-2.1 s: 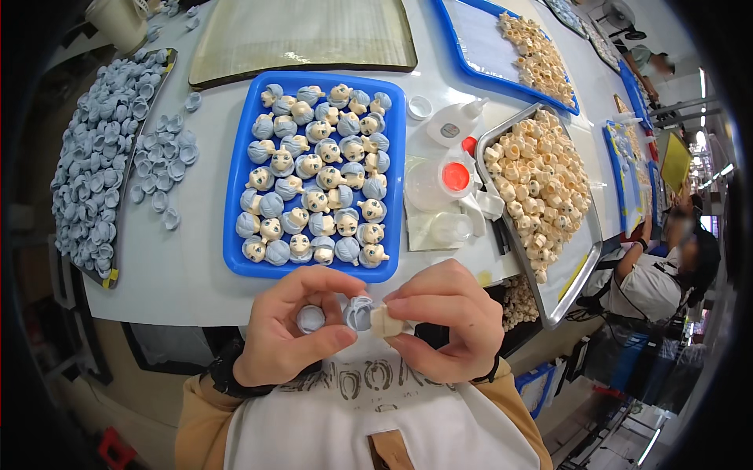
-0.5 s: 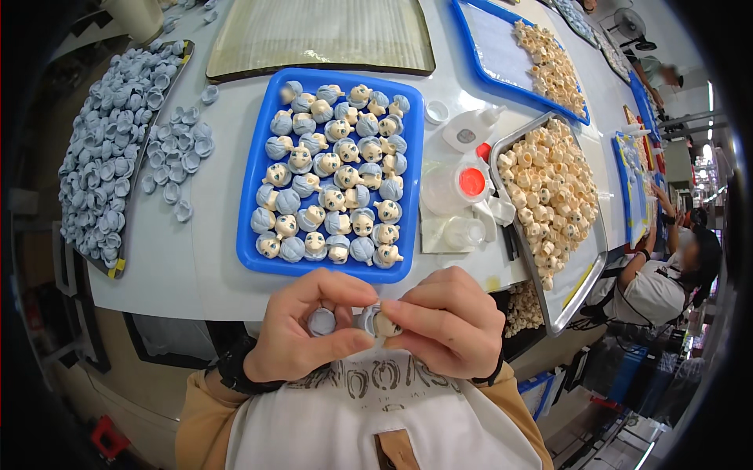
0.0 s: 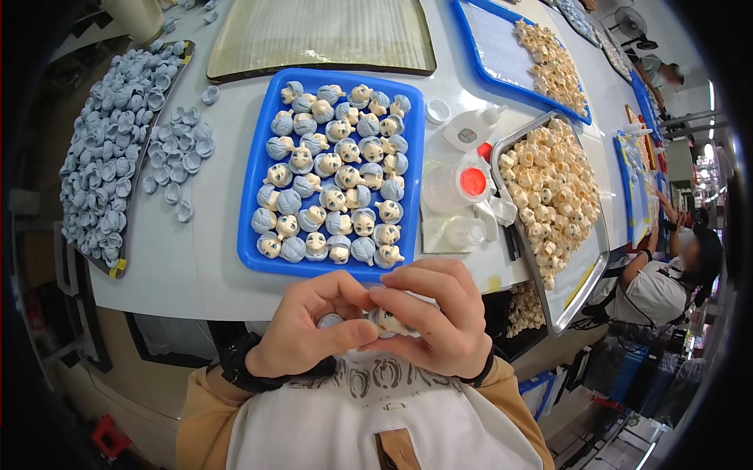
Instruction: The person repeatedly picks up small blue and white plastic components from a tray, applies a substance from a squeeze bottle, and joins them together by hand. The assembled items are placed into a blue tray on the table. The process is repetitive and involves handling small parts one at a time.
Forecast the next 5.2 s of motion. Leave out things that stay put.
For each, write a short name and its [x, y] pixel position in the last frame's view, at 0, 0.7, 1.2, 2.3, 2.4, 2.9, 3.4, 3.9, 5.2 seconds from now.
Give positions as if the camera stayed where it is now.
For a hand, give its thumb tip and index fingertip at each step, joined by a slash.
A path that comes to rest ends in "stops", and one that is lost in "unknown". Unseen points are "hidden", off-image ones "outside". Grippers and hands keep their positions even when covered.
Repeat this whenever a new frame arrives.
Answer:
cream doll head: [392, 321] [370, 368] [309, 85] [320, 84] stops
light blue doll hair piece: [373, 317] [321, 165] [299, 87] [312, 87] stops
light blue doll hair piece: [329, 323] [320, 341] hidden [349, 300] [353, 297] [357, 320] [367, 321] [378, 322] [368, 303]
cream doll head: hidden hidden hidden hidden hidden [570, 271] [380, 349] [494, 273] [495, 241]
left hand: [369, 331]/[372, 311] [359, 382]/[362, 358] [301, 93]/[300, 74] [336, 315]/[365, 278] [340, 310]/[369, 269] [338, 330]/[366, 304] [368, 354]/[382, 340] [362, 327]/[390, 313] [355, 327]/[366, 279]
right hand: [368, 341]/[381, 289] [354, 381]/[350, 341] [402, 375]/[433, 290] [564, 269]/[567, 253] [565, 269]/[565, 257] [571, 280]/[578, 271] [380, 361]/[377, 331] [479, 284]/[501, 260] [484, 252]/[508, 238]

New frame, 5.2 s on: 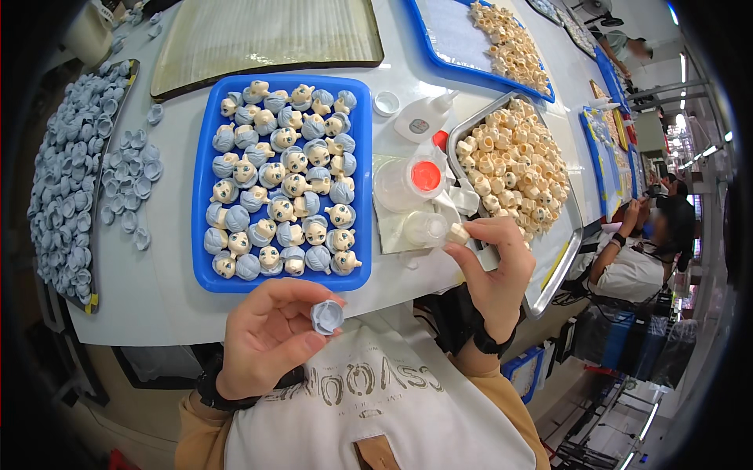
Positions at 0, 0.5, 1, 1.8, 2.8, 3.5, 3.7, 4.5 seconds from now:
light blue doll hair piece: [327, 316] [341, 322] [337, 326] [337, 321] [350, 345] hidden hidden [270, 189]
cream doll head: [458, 234] [376, 336] [448, 230] [449, 235] [359, 344] hidden hidden [273, 180]
left hand: [318, 342]/[322, 291] [331, 346]/[337, 297] [327, 348]/[334, 302] [329, 348]/[328, 298] [340, 355]/[344, 297] [269, 207]/[268, 172] [276, 200]/[278, 176] [160, 220]/[117, 176]
right hand: [447, 247]/[471, 230] [368, 358]/[379, 317] [444, 238]/[460, 223] [445, 247]/[461, 226] [347, 356]/[349, 320] [437, 312]/[467, 245] [458, 303]/[478, 246] [457, 283]/[460, 245]

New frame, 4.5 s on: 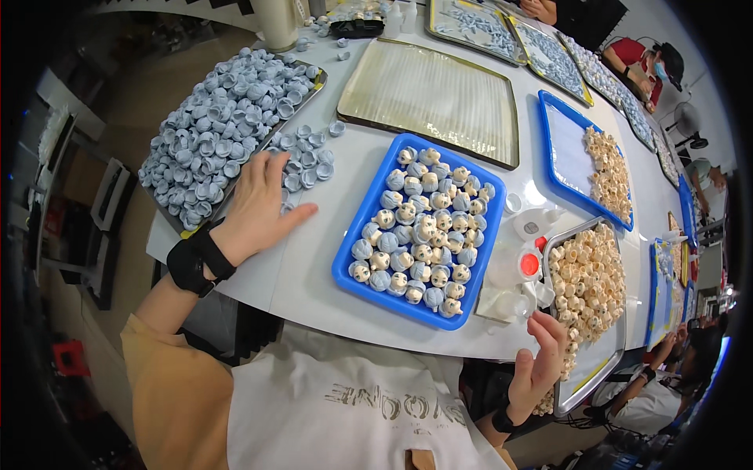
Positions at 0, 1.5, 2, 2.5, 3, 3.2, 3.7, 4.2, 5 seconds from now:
bunch of light blue hair pieces: hidden [339, 293] [397, 322] [397, 339] [392, 341] [394, 340] [400, 326] stops
cream doll head: hidden hidden hidden [433, 351] [429, 349] [458, 358] [531, 315] [522, 308] [529, 319]
left hand: [302, 209]/[283, 153] [327, 261]/[368, 261] [397, 305]/[428, 307] [413, 355]/[427, 336] [410, 358]/[419, 334] [408, 356]/[421, 334] [405, 327]/[424, 315] [408, 339]/[424, 332] [418, 345]/[427, 321]
right hand: [522, 348]/[533, 322] [565, 378]/[576, 363] [559, 389]/[573, 378] [437, 373]/[440, 352] [421, 366]/[442, 339] [448, 372]/[470, 348] [528, 326]/[541, 306] [523, 317]/[531, 299] [523, 330]/[539, 315]

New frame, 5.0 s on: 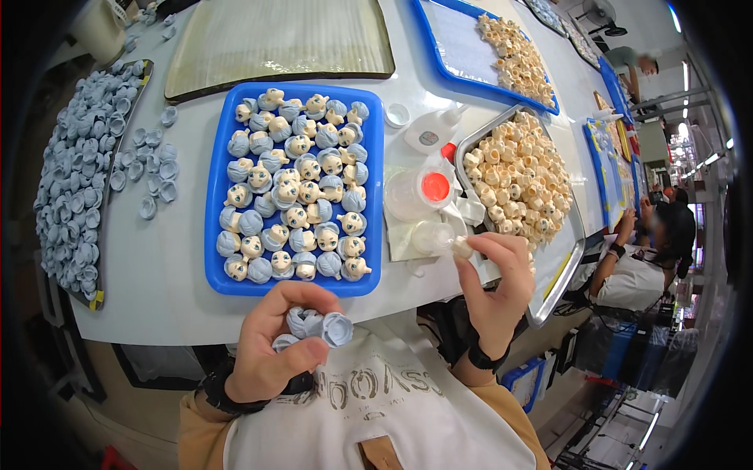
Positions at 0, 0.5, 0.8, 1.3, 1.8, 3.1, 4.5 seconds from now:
bunch of light blue hair pieces: [300, 329] [300, 333] [303, 335] [267, 326] [208, 164] [311, 335] [320, 343]
cream doll head: [462, 248] [354, 338] [351, 337] [317, 309] [243, 113] stops
cream doll head: hidden hidden hidden hidden hidden [393, 343] [451, 237]
left hand: [324, 340]/[330, 299] [335, 343]/[336, 310] [334, 338]/[336, 310] [312, 338]/[305, 303] [241, 175]/[243, 153] [337, 348]/[346, 307] [344, 362]/[348, 323]
right hand: [459, 263]/[471, 243] [362, 351]/[353, 324] [338, 358]/[337, 309] [347, 385]/[365, 288] [545, 282]/[556, 263] [391, 365]/[390, 325] [448, 247]/[462, 228]

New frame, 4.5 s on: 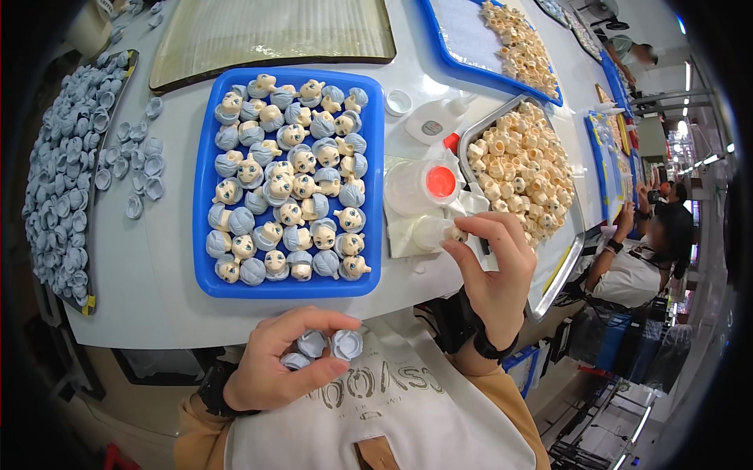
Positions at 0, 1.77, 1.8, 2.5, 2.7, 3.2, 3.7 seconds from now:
bunch of light blue hair pieces: [318, 348] [316, 347] [317, 347] [317, 348] [317, 347] [318, 342] [301, 349]
cream doll head: [454, 234] [454, 239] [454, 239] [455, 239] [455, 240] [447, 313] [364, 350]
left hand: [344, 367]/[347, 326] [343, 366]/[349, 323] [343, 366]/[349, 322] [344, 366]/[350, 325] [345, 365]/[351, 324] [347, 357]/[350, 311] [347, 371]/[342, 325]
right hand: [450, 244]/[466, 226] [450, 252]/[471, 243] [450, 252]/[470, 244] [451, 252]/[471, 239] [451, 251]/[472, 240] [424, 333]/[455, 299] [363, 374]/[372, 340]

